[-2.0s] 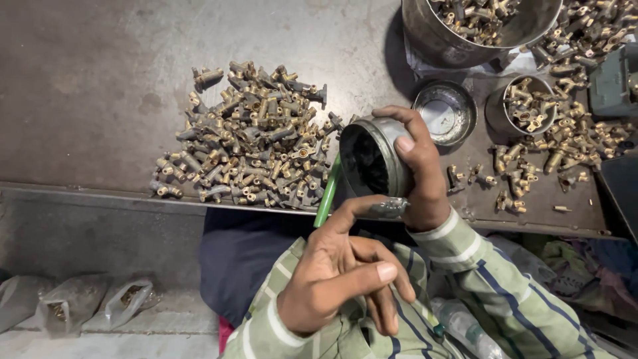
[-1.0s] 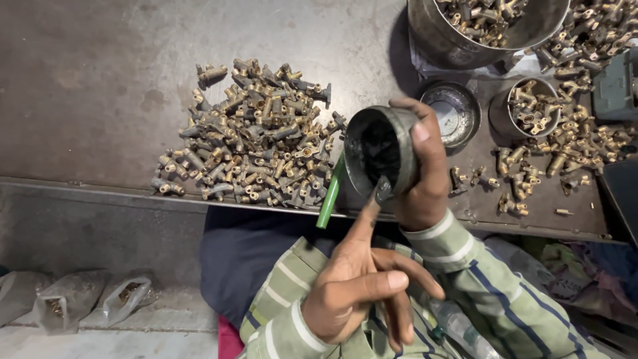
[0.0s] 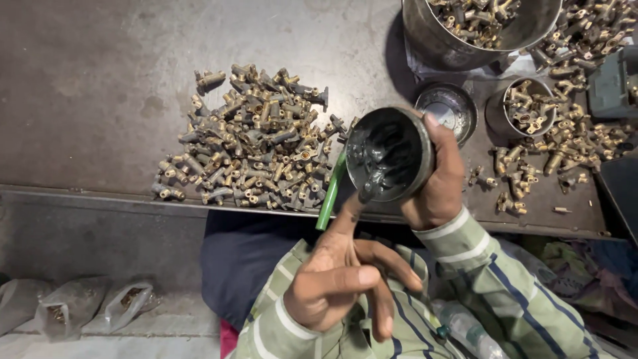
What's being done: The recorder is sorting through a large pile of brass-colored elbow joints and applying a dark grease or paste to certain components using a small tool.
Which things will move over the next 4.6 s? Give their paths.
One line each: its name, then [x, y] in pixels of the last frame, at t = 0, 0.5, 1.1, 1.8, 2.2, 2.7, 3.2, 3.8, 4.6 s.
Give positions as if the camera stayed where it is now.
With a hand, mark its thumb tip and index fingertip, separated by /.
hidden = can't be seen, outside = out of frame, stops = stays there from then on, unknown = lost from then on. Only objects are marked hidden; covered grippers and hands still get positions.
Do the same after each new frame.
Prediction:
round steel grease tin: [389, 155] [462, 121] [441, 110] [445, 111] [462, 105] [434, 171] [436, 172] [427, 170] [458, 134]
left hand: [365, 269]/[372, 177] [317, 255]/[325, 178] [332, 239]/[365, 191] [352, 242]/[338, 171] [361, 242]/[359, 167] [383, 227]/[391, 173] [355, 218]/[352, 164] [364, 217]/[372, 166] [331, 222]/[332, 152]
right hand: [434, 118]/[394, 110] [531, 76]/[470, 70] [420, 119]/[444, 82] [421, 122]/[448, 76] [439, 116]/[472, 73] [454, 137]/[406, 131] [459, 135]/[407, 135] [457, 145]/[410, 127] [473, 108]/[444, 95]

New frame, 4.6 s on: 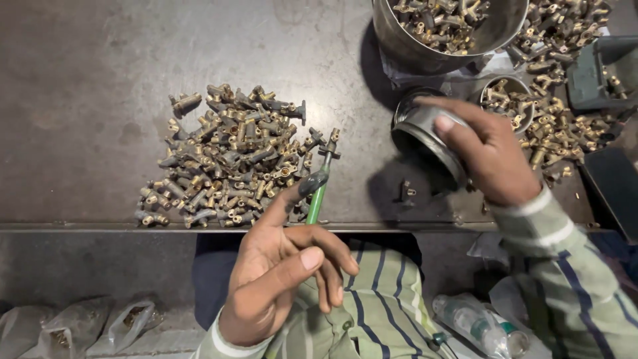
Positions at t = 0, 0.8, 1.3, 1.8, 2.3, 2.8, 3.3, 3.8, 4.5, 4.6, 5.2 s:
round steel grease tin: [435, 143] [424, 113] [432, 116] stops
green-handled tool: [318, 194] [318, 194] [318, 194] [286, 239] [169, 287] [239, 291] [319, 248] [387, 285] [387, 296] stops
brass elbow joint: [331, 146] [331, 146] [331, 146] [337, 168] [249, 237] [347, 205] hidden hidden hidden hidden hidden
small tapered brass plug: hidden hidden hidden hidden hidden [307, 210] [379, 160] [340, 182] [339, 206] [334, 201] [332, 204]
left hand: [307, 249]/[308, 173] [315, 248]/[288, 184] [272, 276]/[212, 250] [301, 255]/[244, 213] [234, 288]/[207, 255] [279, 271]/[247, 228] [323, 247]/[294, 201] [303, 278]/[283, 210] [312, 264]/[302, 206] [310, 272]/[304, 213] [298, 256]/[305, 210]
right hand: [446, 118]/[419, 103] [408, 115]/[442, 78] [359, 150]/[356, 137] [348, 162]/[345, 148] [329, 183]/[319, 176] [364, 169]/[350, 158] [359, 208]/[354, 203] [378, 226]/[359, 184] [374, 248]/[358, 205] [374, 246]/[357, 205] [374, 239]/[352, 209]

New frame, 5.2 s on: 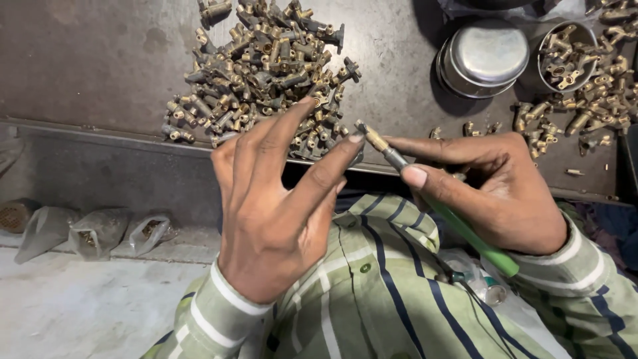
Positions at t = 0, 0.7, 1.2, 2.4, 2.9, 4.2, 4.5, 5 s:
green-handled tool: [449, 216] [441, 211] [429, 201] [322, 156] [319, 161] [328, 159] [325, 161] [333, 163]
brass elbow joint: hidden hidden hidden [380, 109] [372, 123] [380, 127] [377, 113] [394, 106]
small tapered brass plug: [373, 138] [364, 132] [358, 118] hidden hidden hidden hidden hidden
left hand: [336, 182]/[355, 135] [343, 191]/[348, 135] [340, 185]/[326, 128] [293, 165]/[273, 129] [298, 177]/[271, 141] [315, 171]/[293, 136] [304, 165]/[279, 126] [320, 174]/[301, 131]
right hand: [410, 176]/[391, 145] [401, 173]/[384, 138] [397, 159]/[374, 127] [411, 98]/[383, 61] [396, 100]/[382, 70] [441, 93]/[410, 95] [397, 101]/[386, 92] [416, 97]/[404, 78]

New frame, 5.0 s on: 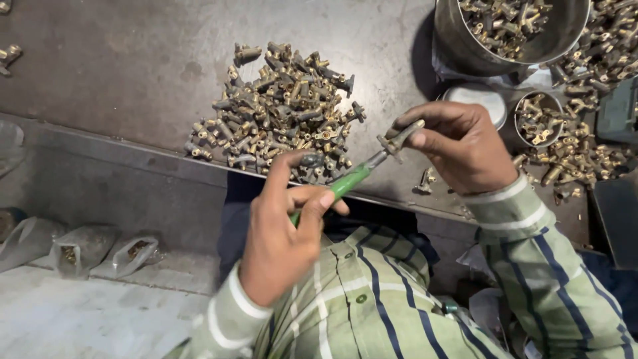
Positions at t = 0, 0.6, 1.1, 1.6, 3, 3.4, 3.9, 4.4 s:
green-handled tool: [341, 186] [334, 189] [329, 184] [360, 133] [307, 204] [306, 207] [358, 185] [436, 227]
brass elbow joint: [400, 139] [395, 145] [388, 141] [526, 17] hidden hidden hidden hidden
brass elbow joint: [344, 84] [344, 84] [344, 84] [344, 84] [342, 159] [339, 171] hidden hidden
small tapered brass plug: hidden hidden hidden hidden hidden hidden [376, 129] [374, 157]
left hand: [330, 194]/[316, 156] [316, 195]/[305, 161] [317, 190]/[296, 153] [343, 144]/[326, 94] [300, 217]/[279, 187] [297, 217]/[279, 190] [355, 203]/[319, 155] [345, 203]/[346, 152]
right hand: [414, 138]/[404, 122] [410, 149]/[399, 124] [403, 139]/[391, 127] [404, 108]/[398, 97] [361, 182]/[355, 161] [341, 176]/[334, 159] [371, 169]/[354, 157] [409, 187]/[388, 164]

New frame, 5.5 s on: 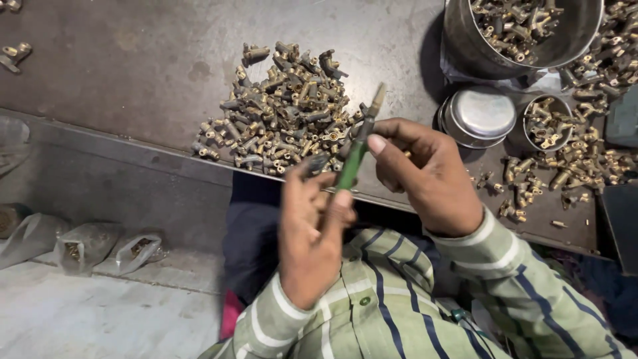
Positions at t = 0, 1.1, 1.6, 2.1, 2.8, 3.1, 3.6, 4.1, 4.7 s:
green-handled tool: [352, 165] [331, 189] [349, 181] [349, 184] [351, 196] [337, 186] [335, 191] [345, 152] [339, 166]
brass elbow joint: hidden [402, 148] [407, 138] [422, 120] [409, 152] [402, 140] [398, 152] hidden hidden
brass elbow joint: [363, 113] [363, 113] [363, 113] [363, 113] [363, 113] [363, 113] [363, 113] [363, 113] [403, 127]
small tapered brass plug: [378, 99] hidden hidden [401, 134] hidden hidden hidden hidden hidden
left hand: [350, 195]/[323, 156] [316, 200]/[302, 165] [340, 197]/[326, 160] [339, 196]/[324, 168] [332, 202]/[322, 167] [325, 193]/[312, 161] [313, 199]/[297, 159] [329, 165]/[309, 125] [326, 180]/[310, 150]
right hand: [377, 147]/[362, 139] [424, 135]/[405, 114] [418, 137]/[406, 127] [439, 113]/[424, 108] [419, 151]/[410, 135] [420, 147]/[408, 123] [409, 142]/[392, 128] [370, 117]/[386, 106] [406, 141]/[408, 109]

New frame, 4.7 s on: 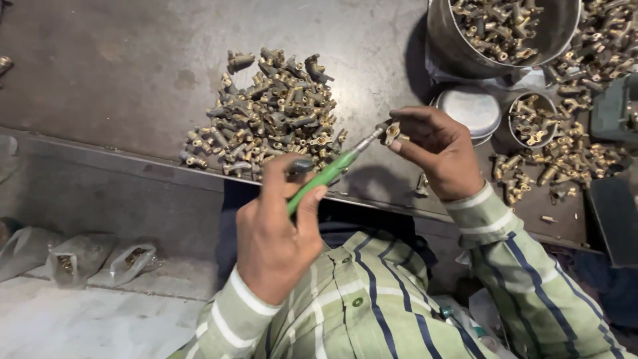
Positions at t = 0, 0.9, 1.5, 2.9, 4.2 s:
green-handled tool: [328, 175] [307, 229] [331, 209] [437, 236] [335, 175]
brass elbow joint: [392, 133] [339, 196] [391, 143] hidden [388, 139]
small tapered brass plug: hidden hidden [357, 162] [375, 169] hidden
left hand: [315, 188]/[298, 160] [296, 239]/[282, 215] [323, 209]/[311, 184] [354, 209]/[360, 158] [305, 199]/[297, 173]
right hand: [396, 146]/[397, 114] [352, 208]/[326, 173] [410, 125]/[392, 113] [415, 190]/[382, 174] [407, 128]/[391, 121]

